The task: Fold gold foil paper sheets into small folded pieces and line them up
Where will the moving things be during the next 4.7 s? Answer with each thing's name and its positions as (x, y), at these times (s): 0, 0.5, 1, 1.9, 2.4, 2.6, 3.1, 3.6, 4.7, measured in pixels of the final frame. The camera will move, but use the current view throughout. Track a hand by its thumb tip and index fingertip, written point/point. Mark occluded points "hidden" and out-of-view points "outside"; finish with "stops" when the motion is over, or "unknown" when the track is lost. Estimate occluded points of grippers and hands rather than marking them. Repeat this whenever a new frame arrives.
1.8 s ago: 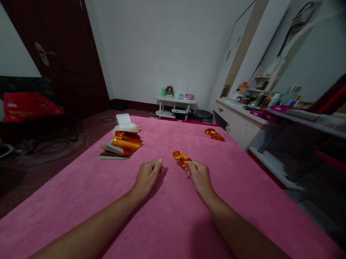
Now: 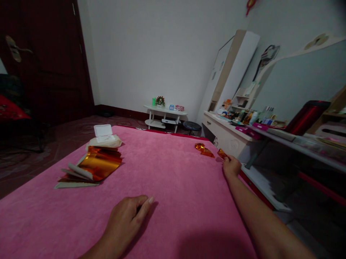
folded gold foil ingot: (222, 154) hidden hidden (205, 155) (203, 157) stops

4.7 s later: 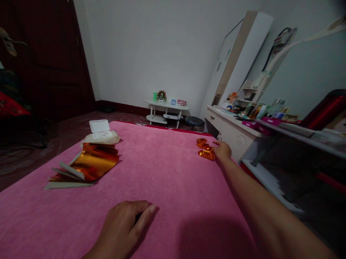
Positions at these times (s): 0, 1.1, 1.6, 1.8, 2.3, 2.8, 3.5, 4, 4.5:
folded gold foil ingot: (207, 154) (207, 154) (207, 154) (207, 154) (207, 154) (210, 155) (207, 148) (218, 152) (220, 153)
folded gold foil ingot: (208, 148) (203, 148) (202, 147) (202, 146) (202, 145) (207, 148) stops
right hand: (215, 147)/(213, 143) (203, 144)/(204, 142) unknown

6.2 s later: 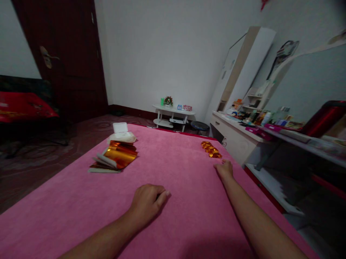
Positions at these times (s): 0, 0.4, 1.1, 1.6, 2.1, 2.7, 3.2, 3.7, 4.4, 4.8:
gold foil sheet with grey back: hidden hidden hidden hidden (119, 155) (120, 156) (129, 149) (157, 175) (137, 220) (151, 216)
left hand: (169, 192)/(159, 205) (148, 172)/(151, 174) unknown
right hand: (215, 164)/(221, 160) (190, 168)/(191, 165) (190, 168)/(189, 166) (190, 169)/(189, 166) (190, 169)/(188, 166) (190, 169)/(188, 167) (189, 168)/(188, 166) (179, 159)/(165, 158) outside (174, 258)/(159, 234)

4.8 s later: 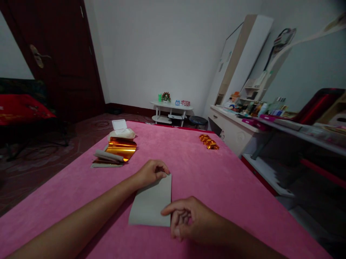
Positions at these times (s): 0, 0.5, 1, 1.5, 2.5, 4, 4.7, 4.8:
gold foil sheet with grey back: (153, 201) (152, 203) (154, 215) (159, 198) (161, 191) (162, 188) stops
left hand: (167, 175)/(168, 174) (153, 180)/(163, 179) (129, 224)/(160, 212) (154, 194)/(145, 204) (156, 190)/(154, 184) (157, 180)/(157, 183) stops
right hand: (175, 234)/(161, 216) (170, 207)/(156, 203) (170, 232)/(158, 230) (169, 190)/(175, 198) (172, 186)/(176, 192) (173, 182)/(178, 188) stops

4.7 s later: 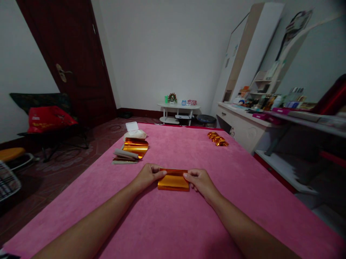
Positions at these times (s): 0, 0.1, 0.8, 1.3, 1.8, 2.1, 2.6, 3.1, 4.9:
left hand: (169, 173)/(169, 177) (169, 173)/(168, 178) (169, 174)/(167, 178) (169, 174)/(165, 179) (168, 173)/(165, 179) (169, 173)/(165, 178) (166, 171)/(163, 174) (165, 174)/(166, 169) (173, 184)/(174, 179)
right hand: (184, 173)/(187, 181) (184, 174)/(187, 181) (185, 174)/(186, 181) (185, 173)/(186, 181) (185, 173)/(186, 181) (186, 173)/(185, 181) (187, 173)/(186, 180) (187, 177)/(189, 182) (167, 209)/(181, 178)

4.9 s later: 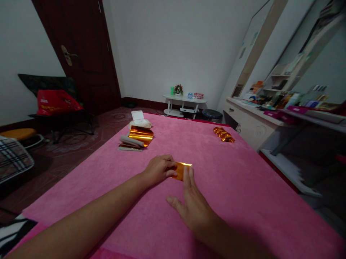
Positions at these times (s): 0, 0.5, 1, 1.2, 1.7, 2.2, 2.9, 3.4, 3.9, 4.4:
gold foil sheet with grey back: (181, 171) (182, 172) (183, 156) stops
left hand: (178, 173)/(178, 169) (175, 175)/(177, 165) (179, 162)/(176, 155) (179, 161)/(177, 152) (187, 170)/(189, 160) (180, 176)/(181, 166) (184, 177)/(179, 161) (181, 178)/(178, 161) (182, 177)/(178, 161) (187, 178)/(189, 163)
right hand: (171, 195)/(185, 168) (189, 170)/(191, 161) (192, 154)/(191, 152) (191, 155)/(188, 149) (189, 172)/(181, 164) (189, 172)/(183, 163) (188, 172)/(184, 161) (171, 183)/(178, 160) (175, 182)/(181, 161) (188, 178)/(190, 162)

